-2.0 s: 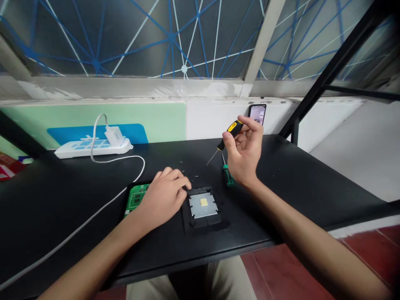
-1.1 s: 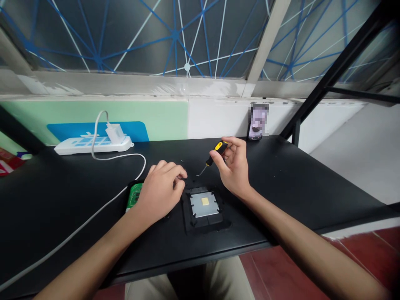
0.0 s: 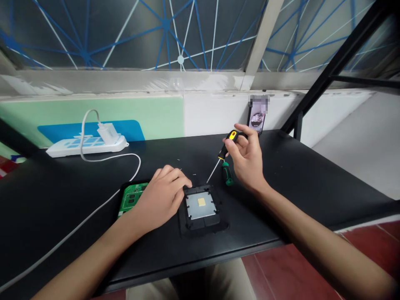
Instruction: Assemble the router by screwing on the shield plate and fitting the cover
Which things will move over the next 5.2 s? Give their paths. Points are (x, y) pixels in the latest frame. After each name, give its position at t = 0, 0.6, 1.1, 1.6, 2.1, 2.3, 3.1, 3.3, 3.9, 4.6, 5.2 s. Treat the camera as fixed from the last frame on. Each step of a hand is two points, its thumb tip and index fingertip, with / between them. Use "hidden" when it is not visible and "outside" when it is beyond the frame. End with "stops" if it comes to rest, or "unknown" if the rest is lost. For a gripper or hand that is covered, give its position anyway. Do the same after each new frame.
black and yellow screwdriver: (225, 149) (219, 155) (218, 155) (219, 155) (221, 154) (220, 155) (221, 155) (227, 157) (233, 160) stops
small metal screw: (207, 182) (210, 192) stops
left hand: (180, 186)/(190, 190) (183, 192)/(197, 198) (185, 196)/(204, 197) (190, 197)/(210, 197) (191, 198)/(209, 198) (190, 198)/(209, 198) (193, 199)/(208, 198) stops
right hand: (226, 141)/(233, 128) (219, 146)/(221, 134) (218, 146)/(219, 135) (219, 146)/(220, 135) (220, 145)/(222, 134) (220, 146)/(222, 134) (221, 146)/(224, 135) (228, 148)/(233, 138) (235, 150)/(244, 142) (233, 151)/(242, 142) (233, 150)/(241, 141)

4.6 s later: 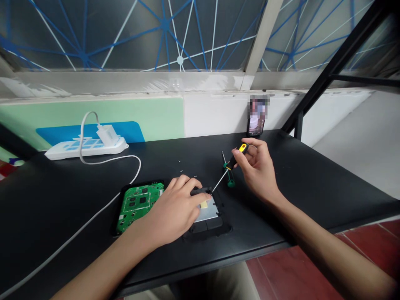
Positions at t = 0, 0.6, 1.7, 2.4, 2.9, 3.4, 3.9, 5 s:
black and yellow screwdriver: (233, 162) (233, 161) (234, 161) (233, 160) (214, 166) (221, 167) (225, 164) (224, 163)
left hand: (194, 203)/(210, 199) (193, 203)/(211, 199) (194, 203)/(210, 199) (198, 203)/(210, 200) (203, 203)/(208, 199) (209, 247)/(202, 191) (203, 252)/(203, 191) (202, 250)/(203, 189)
right hand: (234, 152)/(243, 142) (235, 152)/(242, 142) (236, 152)/(244, 142) (235, 156)/(241, 138) (213, 168)/(209, 143) (224, 168)/(224, 146) (229, 158)/(229, 143) (233, 154)/(228, 140)

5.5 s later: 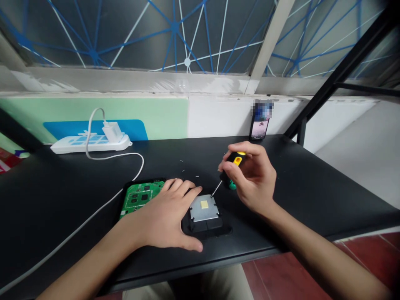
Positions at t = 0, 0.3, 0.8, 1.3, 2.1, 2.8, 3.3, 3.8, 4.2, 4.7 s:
right hand: (225, 165)/(229, 149) (238, 162)/(231, 140) (236, 163)/(230, 140) (229, 167)/(230, 146) (234, 163)/(230, 140) (225, 166)/(227, 140) (232, 165)/(228, 143) (232, 165)/(228, 142) (237, 165)/(229, 144) (223, 171)/(227, 153)

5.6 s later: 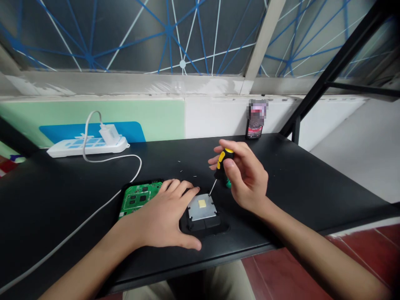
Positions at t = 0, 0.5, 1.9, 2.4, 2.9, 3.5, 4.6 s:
black and yellow screwdriver: (221, 167) (220, 169) (222, 162) (224, 147) (205, 162) (204, 165) (245, 172)
small metal screw: hidden hidden hidden (182, 178) (182, 178) (183, 182) (214, 199)
left hand: (202, 248)/(203, 192) (202, 248)/(201, 190) (202, 246)/(201, 191) (180, 172)/(185, 168) (172, 169)/(175, 168) (172, 170)/(176, 169) (194, 192)/(193, 184)
right hand: (227, 163)/(222, 143) (220, 165)/(218, 146) (217, 163)/(218, 141) (223, 149)/(234, 129) (205, 165)/(214, 148) (204, 167)/(211, 151) (249, 163)/(252, 152)

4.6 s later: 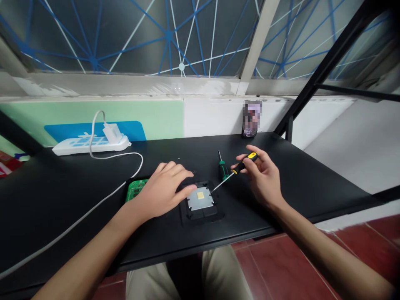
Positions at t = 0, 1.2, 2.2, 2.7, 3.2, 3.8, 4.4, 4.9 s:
black and yellow screwdriver: (240, 167) (240, 175) stops
small metal screw: (211, 193) (214, 203) stops
left hand: (193, 185)/(192, 178) (201, 195)/(199, 186) (208, 215)/(205, 207) (211, 220)/(210, 208) (212, 223)/(213, 208) stops
right hand: (244, 158)/(246, 148) (244, 167)/(242, 154) (245, 168)/(243, 154) (244, 167)/(243, 153) (244, 167)/(243, 153) (247, 163)/(250, 152) stops

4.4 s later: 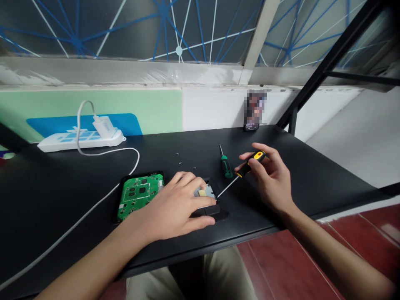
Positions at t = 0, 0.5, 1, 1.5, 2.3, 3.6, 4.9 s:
black and yellow screwdriver: (244, 169) (246, 170) (246, 170) (224, 161) (227, 163) (233, 170) (224, 167)
left hand: (215, 221)/(216, 206) (215, 223)/(216, 206) (215, 222)/(216, 206) (209, 215)/(210, 199) (196, 237)/(200, 181) (200, 238)/(200, 179) (196, 226)/(198, 177)
right hand: (249, 158)/(253, 146) (251, 160)/(255, 145) (252, 162)/(258, 144) (223, 163)/(224, 131) (228, 161)/(231, 138) (231, 166)/(237, 149) (213, 163)/(221, 147)

